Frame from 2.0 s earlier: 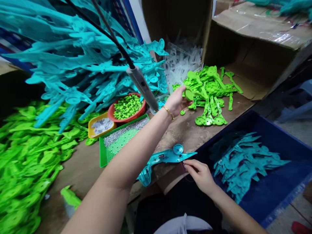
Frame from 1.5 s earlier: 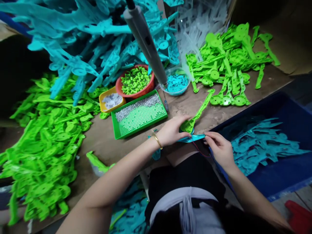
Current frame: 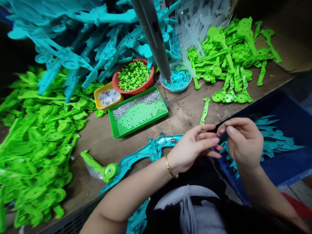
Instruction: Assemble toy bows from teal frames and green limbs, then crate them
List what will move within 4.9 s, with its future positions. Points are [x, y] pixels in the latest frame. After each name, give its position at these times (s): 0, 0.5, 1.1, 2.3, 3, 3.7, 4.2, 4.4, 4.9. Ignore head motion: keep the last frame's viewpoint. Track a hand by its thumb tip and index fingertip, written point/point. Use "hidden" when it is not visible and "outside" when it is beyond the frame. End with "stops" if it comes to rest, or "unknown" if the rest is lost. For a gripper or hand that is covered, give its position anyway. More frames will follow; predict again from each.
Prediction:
green limb base half: [204, 117] [202, 120] [205, 112] [201, 121] [203, 121] [203, 122] [203, 121] [204, 122] [204, 125]
left hand: [222, 140]/[220, 129] [205, 112]/[205, 115] [205, 117]/[204, 117] [197, 124]/[201, 121] [200, 127]/[201, 127] [200, 127]/[200, 129] [199, 127]/[199, 129] [199, 129]/[202, 127] [198, 132]/[199, 130]
right hand: [227, 128]/[228, 125] [211, 112]/[214, 109] [207, 107]/[207, 108] [207, 119]/[203, 115] [205, 119]/[204, 120] [206, 128]/[202, 124] [205, 130]/[201, 126] stops

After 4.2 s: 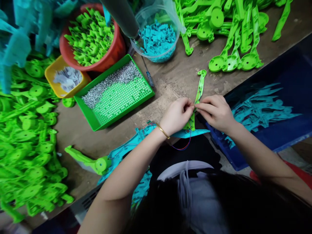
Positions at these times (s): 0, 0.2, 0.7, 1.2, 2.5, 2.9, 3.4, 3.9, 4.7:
left hand: [192, 108]/[193, 111] [193, 110]/[195, 108] [191, 114]/[193, 111] [191, 116]/[196, 113] [193, 111]/[193, 114] [190, 111]/[190, 114] [191, 112]/[191, 114] [193, 118]/[193, 115] [192, 121]/[193, 114]
right hand: [199, 111]/[195, 107] [199, 112]/[195, 109] [201, 112]/[196, 109] [201, 103]/[200, 102] [198, 116]/[197, 112] [197, 115]/[195, 113] [198, 116]/[194, 113] [198, 116]/[195, 114] [199, 114]/[196, 116]

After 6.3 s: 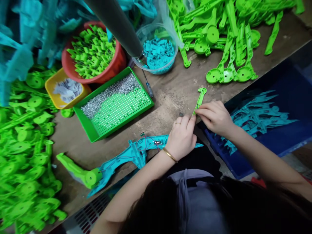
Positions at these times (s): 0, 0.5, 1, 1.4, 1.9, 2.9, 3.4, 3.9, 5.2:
teal bow frame with wiring: [136, 151] [136, 151] [136, 151] [136, 151] [136, 151] [127, 149] [128, 147] [128, 147] [123, 146]
green limb base half: [197, 109] [195, 108] [192, 105] [192, 108] [193, 107] [189, 116] [189, 115] [188, 115] [191, 111]
left hand: [190, 132]/[195, 116] [188, 132]/[194, 117] [191, 122]/[192, 115] [188, 120]/[191, 114] [188, 121]/[191, 112] [174, 131]/[171, 123] [180, 128]/[181, 127] [176, 129]/[180, 128] [147, 136]/[157, 133]
right hand: [200, 115]/[196, 113] [200, 115]/[194, 112] [196, 110]/[193, 109] [193, 109]/[193, 109] [197, 113]/[193, 108] [190, 122]/[186, 116] [189, 120]/[185, 119] [192, 122]/[185, 121] [170, 137]/[171, 134]

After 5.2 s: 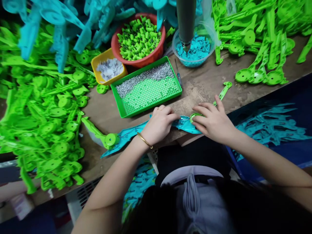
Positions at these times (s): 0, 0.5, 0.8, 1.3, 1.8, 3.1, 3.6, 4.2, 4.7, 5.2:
green limb base half: [213, 105] [213, 103] [212, 103] [211, 110] [210, 110] [205, 103] stops
clear plastic limb insert: hidden hidden hidden hidden hidden hidden outside [243, 86] [217, 99] [210, 102]
left hand: [173, 119]/[180, 119] [174, 117]/[179, 120] [173, 116]/[179, 119] [173, 116]/[181, 121] [173, 119]/[180, 122] [174, 120]/[176, 119] [188, 115]/[190, 109] [207, 131]/[196, 109] [207, 134]/[194, 108] [206, 133]/[196, 110]
right hand: [194, 123]/[194, 122] [193, 119]/[193, 118] [193, 116]/[193, 116] [186, 122]/[184, 122] [181, 136]/[184, 124] [204, 17]/[215, 6] [255, 18]/[261, 9] [253, 110]/[255, 86] [214, 106]/[219, 99] [208, 107]/[213, 105]

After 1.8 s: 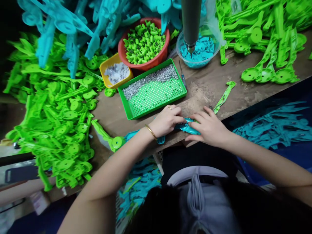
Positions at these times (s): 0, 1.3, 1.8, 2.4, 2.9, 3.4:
green limb base half: [215, 110] [211, 104] stops
clear plastic limb insert: hidden hidden outside [252, 86] [224, 99] [216, 102]
left hand: [178, 120]/[185, 122] [180, 121]/[182, 120] [194, 116]/[196, 110] [213, 132]/[202, 110] [213, 134]/[199, 109] [212, 133]/[202, 110]
right hand: [187, 136]/[190, 125] [209, 17]/[220, 5] [264, 15]/[270, 5] [262, 110]/[265, 85] [220, 107]/[225, 99] [214, 107]/[219, 106]

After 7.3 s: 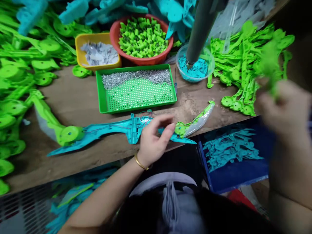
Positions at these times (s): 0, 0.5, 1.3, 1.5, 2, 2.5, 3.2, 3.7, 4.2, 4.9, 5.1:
green limb base half: [195, 122] [195, 122] [193, 121] [194, 122] [197, 120] [208, 116] [207, 119] [207, 118] [210, 118] [206, 120] [207, 122]
clear plastic limb insert: [200, 124] [200, 124] [203, 118] [198, 127] [200, 126] hidden hidden hidden hidden [209, 125] [209, 128]
green limb cover half: [271, 68] [195, 123] [195, 118] [194, 120] [197, 119] [208, 114] [206, 117] [208, 117] [211, 118] [205, 119] [207, 120]
left hand: [173, 129]/[175, 123] [173, 139]/[172, 134] [183, 145]/[183, 133] [182, 143]/[182, 133] [183, 140]/[183, 136] [199, 124]/[197, 127] [194, 130]/[190, 131] [187, 134]/[184, 132] [187, 134]/[185, 131] [186, 134]/[186, 132] [186, 136]/[186, 132]
right hand: [253, 92]/[251, 89] [182, 144]/[176, 120] [185, 136]/[178, 120] [202, 114]/[205, 101] [208, 107]/[213, 101] [204, 119]/[202, 113] [218, 103]/[216, 108] [195, 131]/[195, 123] [192, 130]/[194, 124] [192, 133]/[196, 125] [227, 100]/[221, 103]

